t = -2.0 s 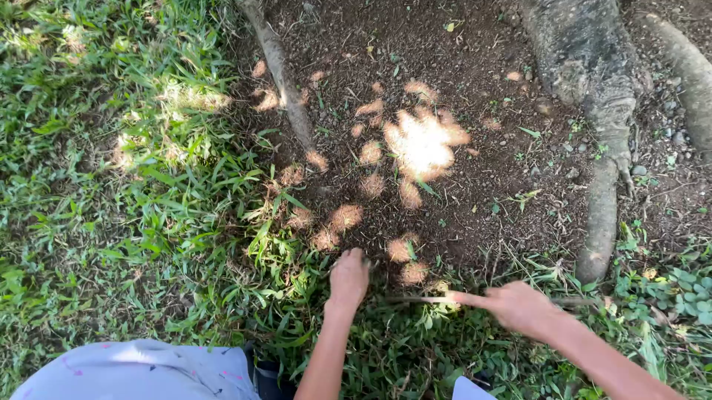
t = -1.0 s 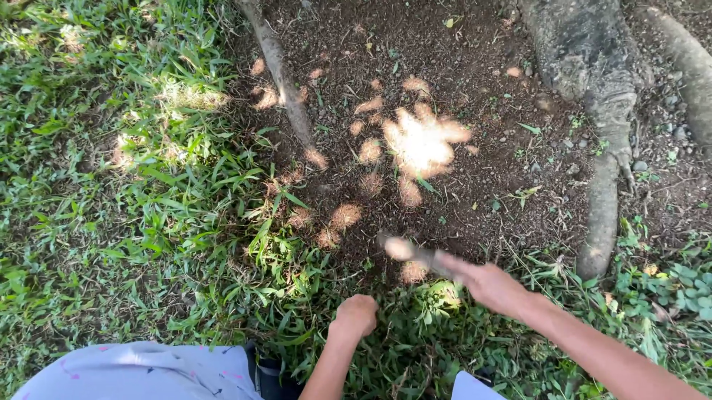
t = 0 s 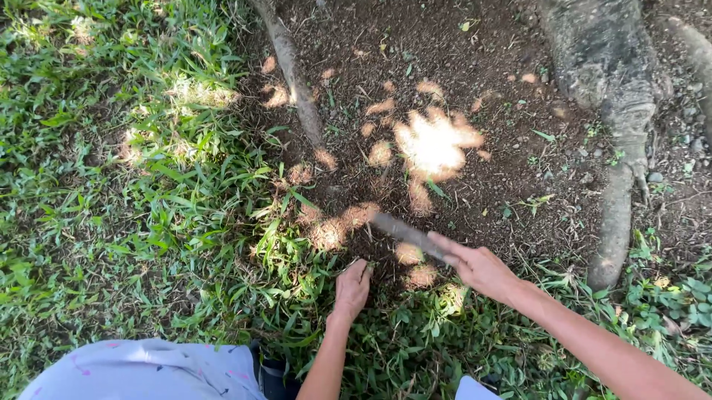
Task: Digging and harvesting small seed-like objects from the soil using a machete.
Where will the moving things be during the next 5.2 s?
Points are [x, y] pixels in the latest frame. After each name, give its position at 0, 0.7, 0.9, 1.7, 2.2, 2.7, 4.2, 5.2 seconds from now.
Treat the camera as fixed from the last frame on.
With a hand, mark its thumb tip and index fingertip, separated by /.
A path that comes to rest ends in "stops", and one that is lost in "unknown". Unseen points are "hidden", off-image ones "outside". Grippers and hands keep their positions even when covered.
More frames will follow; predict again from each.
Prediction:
machete: [421, 240] [425, 300] [438, 256] [403, 227] [393, 226] [405, 219] [428, 176] [443, 192]
left hand: [368, 269]/[365, 268] [350, 254]/[344, 237] [374, 254]/[367, 226] [311, 235]/[317, 231] [350, 229]/[347, 232] [338, 233]/[341, 238] [355, 155]/[354, 154] [389, 151]/[389, 149]
right hand: [452, 266]/[428, 240] [473, 302]/[438, 287] [468, 278]/[447, 254] [429, 247]/[409, 222] [422, 240]/[402, 215] [425, 247]/[408, 215] [436, 187]/[429, 180] [463, 205]/[457, 174]

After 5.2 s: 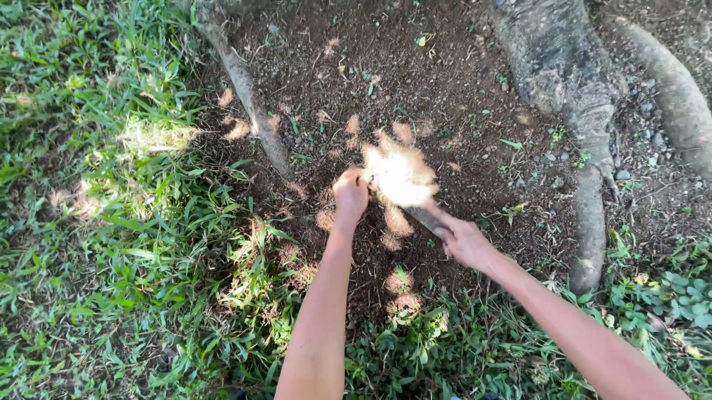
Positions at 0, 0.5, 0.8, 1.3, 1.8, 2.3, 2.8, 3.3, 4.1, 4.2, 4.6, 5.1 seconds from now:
machete: [421, 213] [434, 197] [427, 197] [419, 205] [430, 208] [418, 212] [398, 189] [384, 210] [400, 212] [402, 211] [436, 190] [420, 213]
clump of uprooted grass and weeds: [247, 274] [247, 274] [247, 274] [247, 274] [247, 274] [247, 274] [247, 274] [247, 274] [247, 274] [247, 274] [200, 238] [231, 286]
left hand: [363, 173]/[363, 171] [372, 177]/[374, 168] [375, 175]/[377, 167] [358, 169]/[357, 164] [339, 180]/[343, 181] [316, 186]/[321, 183] [321, 194]/[323, 193] [316, 200]/[318, 195] [284, 210]/[287, 191] [309, 215]/[315, 190] [245, 225]/[245, 216] [291, 207]/[289, 209]
right hand: [442, 225]/[432, 194] [446, 216]/[439, 185] [444, 218]/[436, 186] [433, 221]/[424, 192] [443, 223]/[430, 202] [433, 228]/[420, 206] [409, 214]/[404, 206] [406, 225]/[392, 211] [419, 228]/[410, 208] [420, 227]/[410, 207] [452, 217]/[447, 181] [434, 230]/[425, 202]

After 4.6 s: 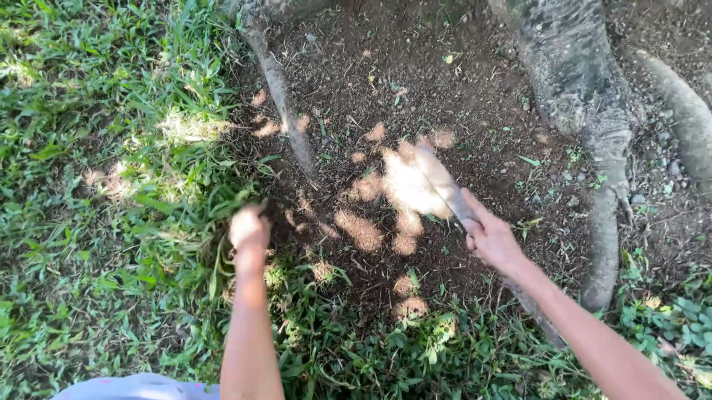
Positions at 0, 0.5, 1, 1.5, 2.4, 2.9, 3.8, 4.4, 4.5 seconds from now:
machete: [451, 194] [434, 216] [420, 218] [439, 215] [408, 204] [420, 206] [389, 240] [445, 268] [444, 265]
clump of uprooted grass and weeds: [224, 224] [256, 266] [256, 266] [256, 266] [256, 266] [205, 227] [217, 263] [254, 265] [254, 265]
left hand: [264, 217]/[264, 209] [309, 203]/[307, 205] [322, 189]/[316, 200] [342, 216]/[341, 214] [237, 247]/[237, 246] [238, 210]/[246, 213] [262, 266]/[264, 256] [310, 272]/[312, 270] [315, 270]/[317, 242]
right hand: [465, 221]/[462, 186] [447, 233]/[439, 206] [437, 238]/[425, 209] [456, 239]/[449, 209] [421, 218]/[415, 217] [432, 229]/[426, 204] [420, 260]/[405, 246] [478, 286]/[456, 258] [474, 286]/[455, 262]

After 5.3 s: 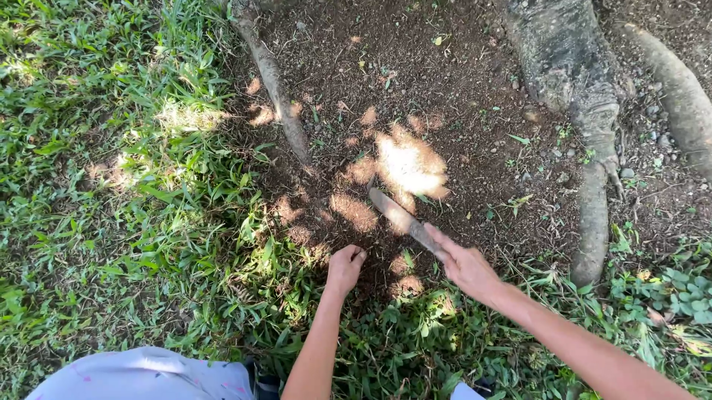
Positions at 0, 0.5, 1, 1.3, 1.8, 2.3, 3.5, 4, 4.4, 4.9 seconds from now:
machete: [417, 231] [406, 264] [413, 235] [407, 249] [417, 236] [401, 240] [410, 238] [406, 270] [418, 270] [406, 246]
clump of uprooted grass and weeds: [257, 251] [257, 251] [257, 251] [257, 251] [257, 251] [268, 238] [269, 250] stops
left hand: [363, 254]/[361, 254] [358, 257]/[360, 259] [355, 257]/[358, 260] [348, 257]/[351, 259] [293, 244]/[289, 242] [285, 265]/[282, 260] [359, 261]/[356, 261] [360, 278]/[354, 279] [352, 279]/[348, 281] [311, 262]/[310, 268]
right hand: [438, 257]/[423, 228] [435, 275]/[416, 252] [433, 261]/[418, 234] [433, 270]/[411, 242] [438, 260]/[422, 232] [428, 262]/[410, 237] [429, 262]/[415, 246] [441, 284]/[416, 262] [448, 287]/[425, 263] [430, 277]/[410, 244]

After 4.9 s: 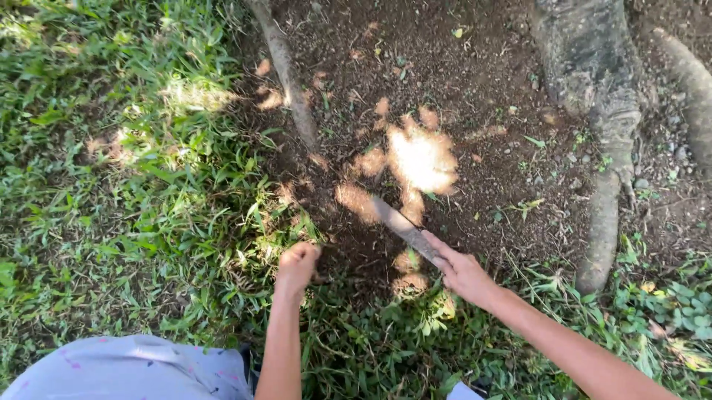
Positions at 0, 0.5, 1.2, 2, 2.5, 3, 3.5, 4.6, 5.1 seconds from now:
machete: [414, 238] [437, 243] [432, 240] [435, 251] [448, 238] [425, 290] [442, 250] [449, 228] [445, 225]
left hand: [315, 250]/[313, 255] [365, 266]/[366, 257] [374, 267]/[371, 266] [384, 269]/[382, 273] [386, 271]/[386, 282] [361, 264]/[366, 265] [387, 248]/[382, 246] [367, 222]/[377, 211] [380, 250]/[384, 246]
right hand: [436, 271]/[418, 237] [463, 264]/[445, 238] [457, 263]/[444, 236] [464, 273]/[448, 245] [466, 272]/[453, 241] [464, 296]/[440, 275] [470, 270]/[454, 243] [470, 249]/[460, 219] [466, 246]/[456, 215]

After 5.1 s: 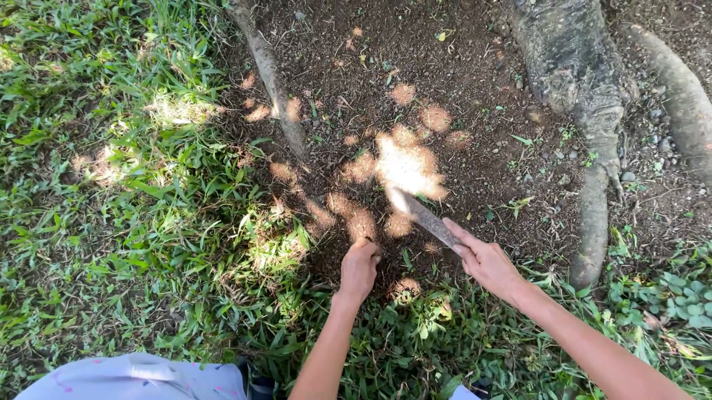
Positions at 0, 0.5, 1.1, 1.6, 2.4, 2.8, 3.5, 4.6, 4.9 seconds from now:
machete: [437, 229] [447, 230] [444, 241] [436, 252] [450, 226] [449, 224] [449, 226] [431, 275] [448, 228]
left hand: [374, 256]/[378, 252] [378, 254]/[386, 238] [381, 243]/[381, 239] [382, 250]/[381, 249] [383, 252]/[380, 252] [382, 254]/[379, 253] [384, 265]/[381, 264] [369, 269]/[366, 267] [357, 242]/[344, 211]
right hand: [458, 249]/[447, 219] [466, 256]/[453, 227] [464, 260]/[452, 232] [462, 273]/[443, 246] [461, 253]/[450, 222] [461, 261]/[445, 232] [470, 265]/[450, 232] [466, 282]/[441, 258] [472, 251]/[460, 221]

